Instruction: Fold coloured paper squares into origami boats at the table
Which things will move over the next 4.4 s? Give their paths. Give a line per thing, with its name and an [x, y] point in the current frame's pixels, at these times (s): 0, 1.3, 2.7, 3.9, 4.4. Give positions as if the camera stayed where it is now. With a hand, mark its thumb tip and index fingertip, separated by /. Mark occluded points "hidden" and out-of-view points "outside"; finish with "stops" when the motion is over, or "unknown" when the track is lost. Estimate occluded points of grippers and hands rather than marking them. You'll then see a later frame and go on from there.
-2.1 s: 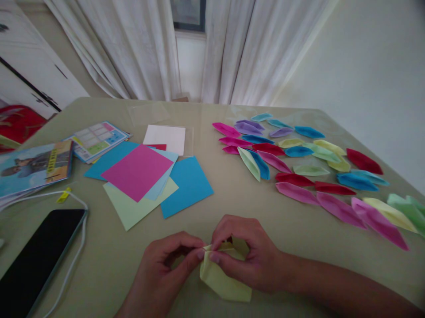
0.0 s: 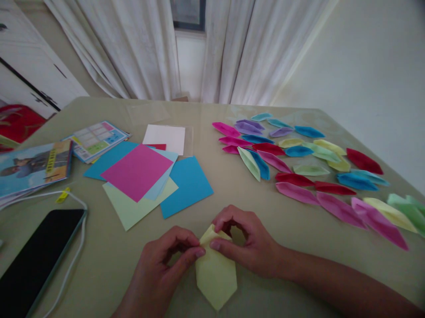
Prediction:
pale yellow origami paper boat: [216, 269] [225, 273] [215, 265] [201, 217] [204, 206]
left hand: [203, 246]/[199, 251] [203, 251]/[201, 260] [194, 235]/[195, 238] [183, 218]/[183, 227] [182, 222]/[179, 217]
right hand: [211, 246]/[216, 236] [212, 250]/[213, 245] [211, 236]/[208, 243] [223, 203]/[223, 221] [223, 207]/[222, 192]

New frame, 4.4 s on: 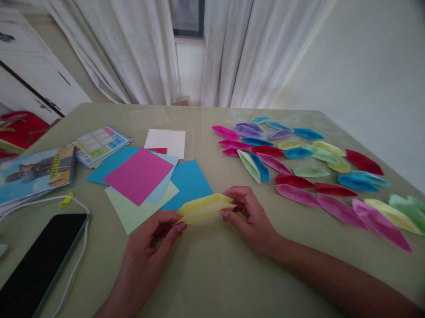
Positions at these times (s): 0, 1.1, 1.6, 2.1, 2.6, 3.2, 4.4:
pale yellow origami paper boat: [205, 209] [200, 215] [201, 216] [203, 219] [203, 220] [201, 217] [198, 216]
left hand: [183, 225]/[180, 221] [180, 226]/[182, 222] [180, 231]/[186, 219] [179, 234]/[191, 224] [178, 235]/[193, 225] [180, 230]/[186, 227] [178, 233]/[185, 223]
right hand: [223, 210]/[222, 195] [218, 218]/[213, 218] [221, 216]/[214, 218] [221, 215]/[219, 222] [221, 215]/[224, 219] [213, 233]/[214, 219] [222, 218]/[220, 224]

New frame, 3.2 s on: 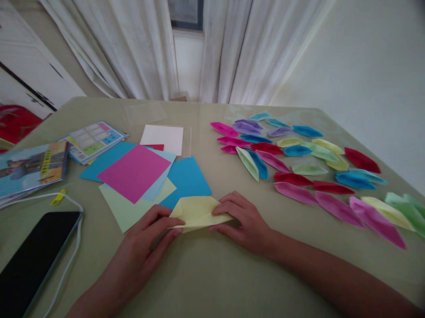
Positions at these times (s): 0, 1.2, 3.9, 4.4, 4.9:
right hand: [210, 231]/[212, 217] [220, 216]/[217, 222] [219, 210]/[217, 215] [218, 211]/[217, 215] [217, 216]/[216, 219]

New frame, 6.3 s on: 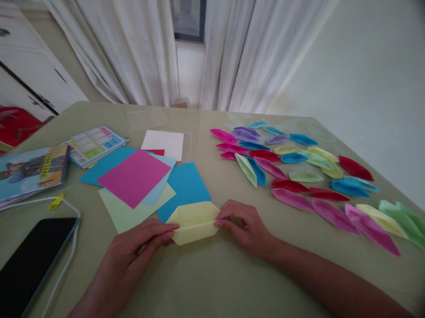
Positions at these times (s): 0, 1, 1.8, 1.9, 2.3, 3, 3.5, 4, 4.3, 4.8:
pale yellow origami paper boat: [195, 223] [193, 228] [192, 238] [192, 238] [192, 236] [211, 237] [202, 242] [199, 228] [196, 226] [199, 222]
left hand: [169, 233]/[177, 228] [175, 227]/[171, 222] [179, 237]/[171, 240] [179, 238]/[171, 241] [177, 237]/[172, 245] [184, 255]/[191, 226] [178, 249]/[193, 243] [178, 241]/[190, 230] [179, 239]/[191, 228] [181, 233]/[188, 226]
right hand: [216, 222]/[217, 226] [214, 231]/[213, 232] [214, 234]/[212, 234] [214, 236]/[213, 236] [217, 226]/[212, 223] [211, 260]/[212, 255] [214, 238]/[218, 240] [214, 236]/[206, 225] [212, 231]/[204, 228] [217, 217]/[208, 222]

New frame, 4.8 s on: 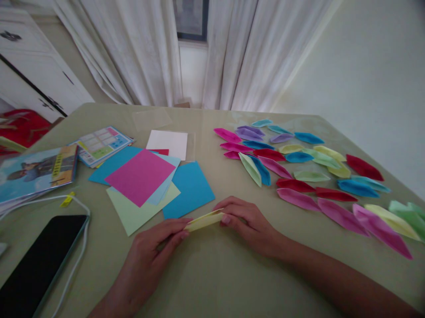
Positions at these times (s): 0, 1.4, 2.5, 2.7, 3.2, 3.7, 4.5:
pale yellow origami paper boat: [204, 221] [206, 231] [201, 232] [195, 228] [202, 234] [200, 230] [201, 236]
left hand: [186, 231]/[193, 225] [191, 233]/[196, 233] [183, 234]/[191, 237] [179, 230]/[185, 228] [187, 239]/[192, 233] [183, 240]/[191, 233] [184, 250]/[190, 247]
right hand: [221, 217]/[213, 221] [225, 240]/[217, 235] [219, 224]/[211, 236] [212, 221]/[202, 228] [213, 228]/[209, 230] [207, 247]/[208, 229] [215, 237]/[215, 240]

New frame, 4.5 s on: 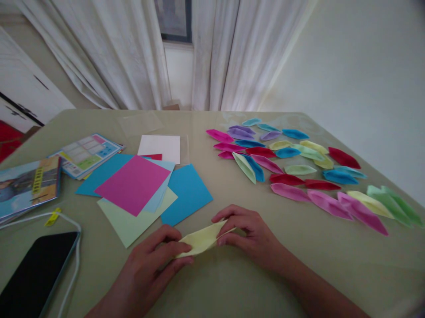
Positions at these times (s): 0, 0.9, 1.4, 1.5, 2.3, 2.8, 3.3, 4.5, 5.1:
pale yellow origami paper boat: [202, 238] [201, 229] [200, 234] [201, 238] [203, 243] [199, 238] [199, 249] [202, 233] [201, 225]
left hand: [186, 255]/[192, 250] [175, 239]/[180, 233] [183, 244]/[185, 235] [186, 249]/[188, 238] [188, 259]/[193, 255] [184, 247]/[191, 230] [196, 260]/[202, 238] [182, 244]/[191, 232] [181, 241]/[185, 222]
right hand: [216, 238]/[217, 241] [222, 221]/[223, 232] [219, 228]/[219, 225] [219, 232]/[220, 228] [222, 249]/[224, 239] [220, 240]/[211, 235] [211, 253]/[200, 247] [222, 234]/[217, 226] [224, 221]/[224, 215]

